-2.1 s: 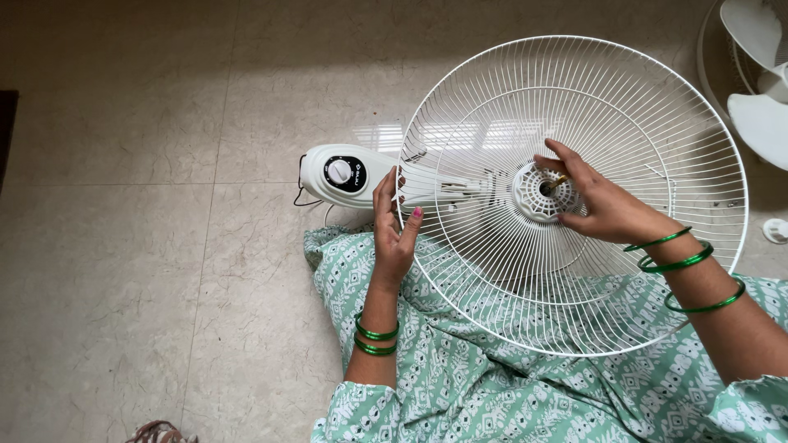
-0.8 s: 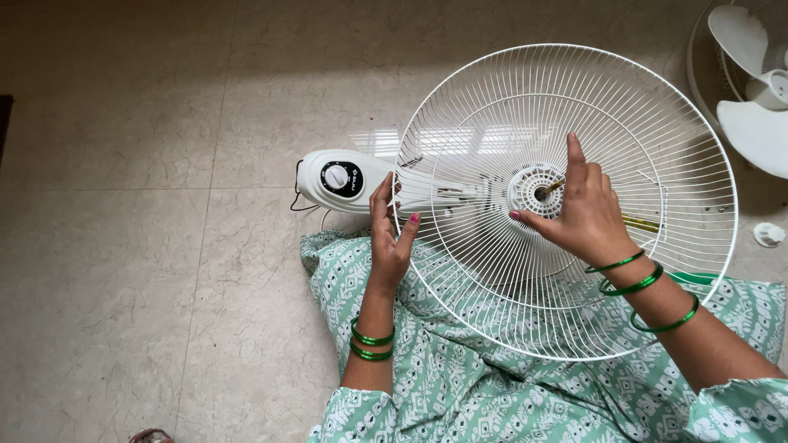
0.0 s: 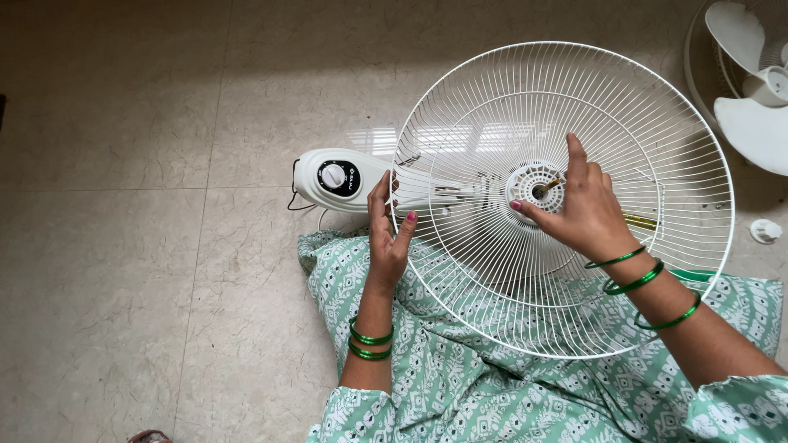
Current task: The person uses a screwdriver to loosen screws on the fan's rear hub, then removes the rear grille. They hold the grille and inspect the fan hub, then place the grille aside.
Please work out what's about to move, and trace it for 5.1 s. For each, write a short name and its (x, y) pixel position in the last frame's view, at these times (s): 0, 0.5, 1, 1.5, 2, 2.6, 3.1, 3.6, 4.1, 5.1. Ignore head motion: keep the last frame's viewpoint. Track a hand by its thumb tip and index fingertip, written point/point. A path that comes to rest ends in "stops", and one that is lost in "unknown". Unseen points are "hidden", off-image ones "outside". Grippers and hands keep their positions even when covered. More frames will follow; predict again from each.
round white slotted plastic lock nut: (538, 191) (540, 191) (540, 190) (541, 190) (539, 190) (541, 188) (541, 192) (541, 189) (559, 178) (692, 223)
left hand: (416, 212)/(390, 171) (419, 211)/(391, 170) (419, 211)/(392, 171) (419, 212)/(392, 170) (420, 213)/(393, 173) (422, 212)/(393, 172) (421, 213)/(393, 171) (422, 213)/(394, 172) (424, 215)/(396, 173) (403, 226)/(397, 194)
right hand: (516, 212)/(573, 135) (539, 227)/(560, 137) (514, 210)/(572, 135) (528, 212)/(581, 132) (527, 223)/(555, 130) (516, 217)/(576, 128) (543, 234)/(551, 138) (513, 220)/(580, 133) (540, 215)/(600, 110) (721, 212)/(703, 214)

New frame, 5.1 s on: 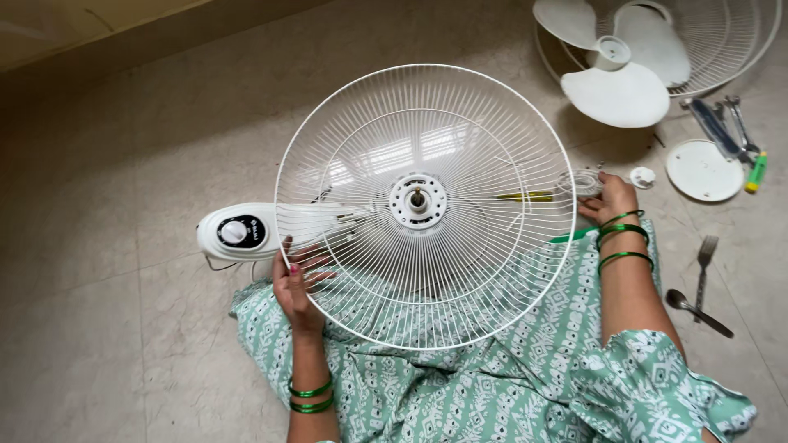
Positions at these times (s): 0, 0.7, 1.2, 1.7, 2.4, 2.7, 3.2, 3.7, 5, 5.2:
white wire rear fan grille: (424, 206) (422, 205) (418, 206) (417, 207) (415, 205) (420, 205) (427, 200) (432, 182) (381, 93) (390, 94)
round white slotted plastic lock nut: (584, 185) (565, 188) stops
left hand: (292, 264)/(290, 235) (293, 273)/(312, 237) (283, 282)/(312, 234) (284, 283)/(308, 237) (289, 283)/(312, 239) (292, 283)/(312, 241) (297, 290)/(318, 237) (310, 309)/(308, 238) (355, 129)/(336, 128) (355, 134)/(339, 142)
right hand: (600, 169)/(589, 175) (574, 197)/(546, 167) (558, 219)/(514, 180) (553, 223)/(514, 179) (562, 223)/(517, 177) (570, 218)/(509, 190) (581, 225)/(514, 191) (572, 211)/(515, 184) (531, 182)/(521, 172) (526, 185)/(519, 175)

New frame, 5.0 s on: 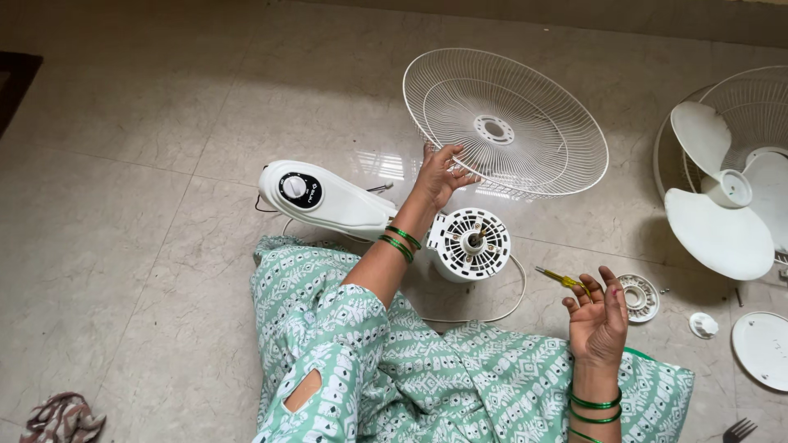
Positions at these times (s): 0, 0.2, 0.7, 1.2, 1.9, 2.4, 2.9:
white wire rear fan grille: (501, 124) (506, 127) (510, 140) stops
left hand: (460, 148)/(439, 135) (454, 149)/(433, 147) (433, 288)/(438, 278) (469, 334)/(470, 304) (466, 348)/(470, 317) (470, 351)/(473, 321) (466, 353)/(470, 329)
right hand: (612, 287)/(604, 270) (605, 288)/(600, 272) (565, 300)/(559, 297) (455, 342)/(453, 331) (444, 333)/(458, 323) (443, 338)/(457, 311) (444, 336)/(450, 312)

